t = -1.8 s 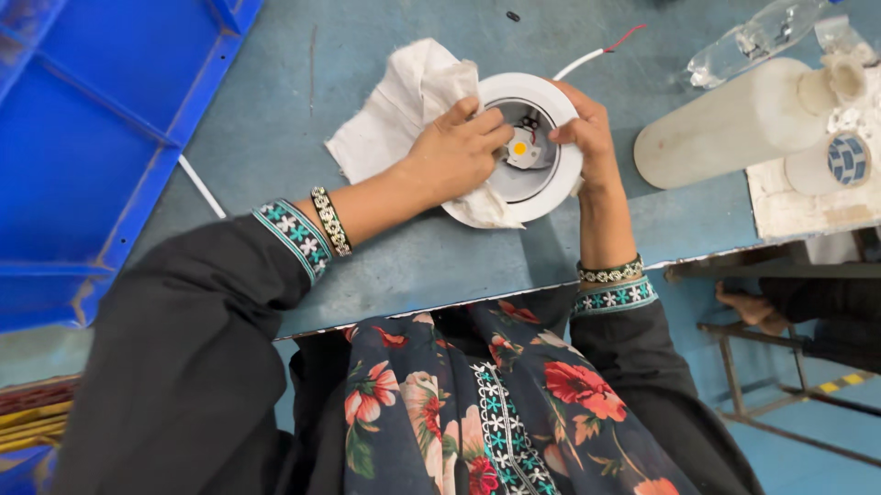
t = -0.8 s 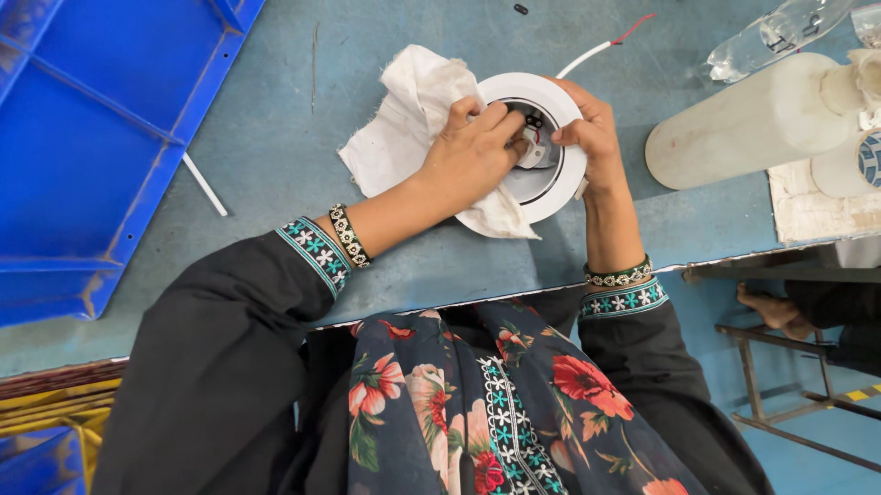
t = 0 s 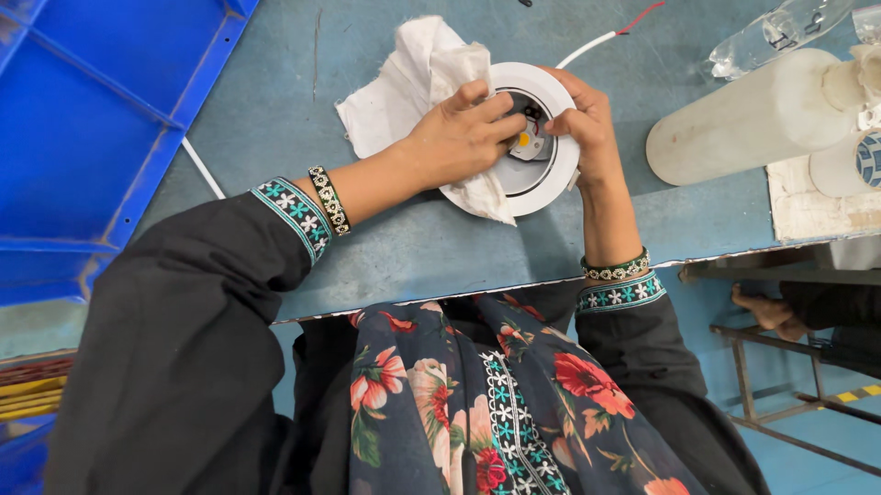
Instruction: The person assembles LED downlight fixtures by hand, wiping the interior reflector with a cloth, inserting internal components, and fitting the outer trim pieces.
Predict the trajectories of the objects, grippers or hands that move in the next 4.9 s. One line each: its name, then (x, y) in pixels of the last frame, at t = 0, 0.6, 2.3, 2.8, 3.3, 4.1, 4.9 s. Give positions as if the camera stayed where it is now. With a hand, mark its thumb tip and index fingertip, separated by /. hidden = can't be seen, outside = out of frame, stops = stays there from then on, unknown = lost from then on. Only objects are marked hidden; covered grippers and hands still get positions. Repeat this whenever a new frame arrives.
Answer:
white LED downlight housing: (512, 139) (507, 139) (513, 149) (484, 155) (513, 159) stops
white wiping cloth: (410, 99) (400, 195) (331, 171) stops
silver faceted reflector cup: hidden hidden hidden (323, 228) (492, 158) stops
left hand: (500, 142)/(507, 136) (391, 150)/(401, 144) unknown
right hand: (557, 128)/(527, 79) (558, 143)/(535, 81) (551, 153)/(566, 99) (500, 221)/(533, 113) (494, 197)/(548, 133) stops

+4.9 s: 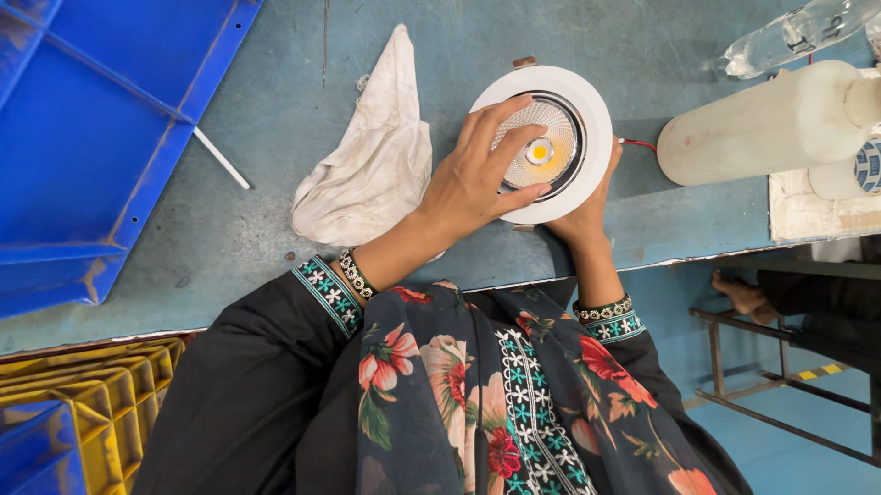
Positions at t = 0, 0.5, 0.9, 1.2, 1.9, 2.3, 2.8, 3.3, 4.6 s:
white LED downlight housing: (540, 144) (537, 143) (536, 139) (533, 129) (535, 132) (553, 119) (552, 125) (569, 120) outside
silver faceted reflector cup: (534, 144) (533, 143) (535, 140) (535, 132) (531, 142) (544, 121) (536, 121) hidden hidden
left hand: (545, 189)/(542, 129) (554, 192)/(549, 128) (551, 189)/(549, 129) (547, 177)/(554, 130) (537, 190)/(555, 147) (545, 161)/(554, 107) (550, 157)/(561, 101) (530, 222)/(615, 97) outside
right hand: (517, 188)/(578, 128) (517, 185)/(577, 127) (522, 182)/(576, 126) (526, 172)/(574, 116) (540, 175)/(566, 109) (533, 166)/(579, 100) (532, 171)/(584, 97) (553, 215)/(624, 144) (582, 220)/(608, 206)

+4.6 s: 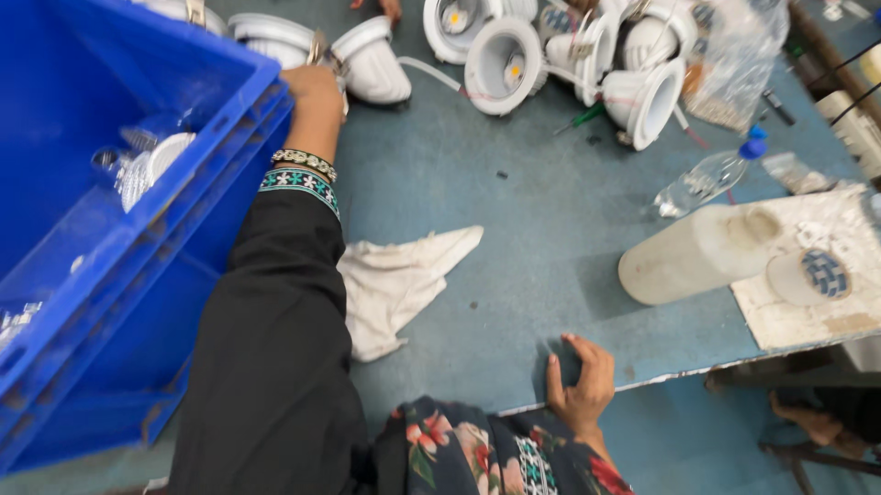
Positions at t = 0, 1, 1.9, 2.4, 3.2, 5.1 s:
white LED downlight housing: (278, 44) (277, 68) (261, 47) (261, 47) (261, 47) hidden
white LED downlight housing: (505, 65) (505, 65) (491, 89) (498, 260) stops
white LED downlight housing: (460, 22) (460, 22) (460, 22) (460, 22) (503, 45) (494, 188)
left hand: (354, 97)/(326, 61) (344, 101)/(334, 76) (508, 143)/(503, 123) (496, 85)/(490, 68) (516, 97)/(512, 82) (374, 268)/(368, 248)
right hand: (556, 355)/(571, 340) (552, 355)/(562, 342) (552, 360)/(551, 349) (550, 362)/(552, 350) (550, 378)/(554, 370) unknown

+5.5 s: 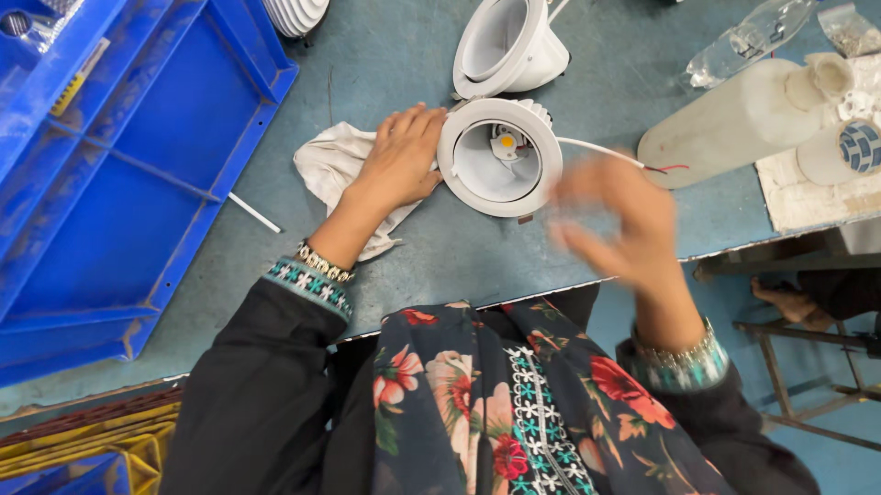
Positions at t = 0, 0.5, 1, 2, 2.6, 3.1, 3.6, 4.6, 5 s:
white wiping cloth: (344, 176) (360, 186) (391, 205) (464, 213) (470, 198) (394, 206) (375, 224) (396, 199) (396, 197)
white LED downlight housing: (500, 155) (510, 154) (490, 142) (490, 142) (490, 142) (490, 142) (490, 142) (516, 143) (520, 139)
large translucent white plastic bottle: (732, 122) (732, 122) (732, 122) (641, 75) (631, 81) (705, 112) stops
left hand: (434, 161)/(442, 119) (393, 140)/(406, 124) (428, 148)/(430, 139) (487, 157)/(505, 151) (488, 153)/(504, 142) (419, 135)/(422, 120) (466, 169)/(484, 154) (504, 170)/(527, 154) (504, 168)/(518, 160)
right hand: (562, 240)/(570, 210) (530, 135)/(518, 97) (628, 103)/(710, 59) (645, 121)/(599, 76) (607, 136)/(688, 35) (698, 149)/(804, 125) (526, 142)/(535, 78) (550, 135)/(530, 106) (551, 142)/(532, 100)

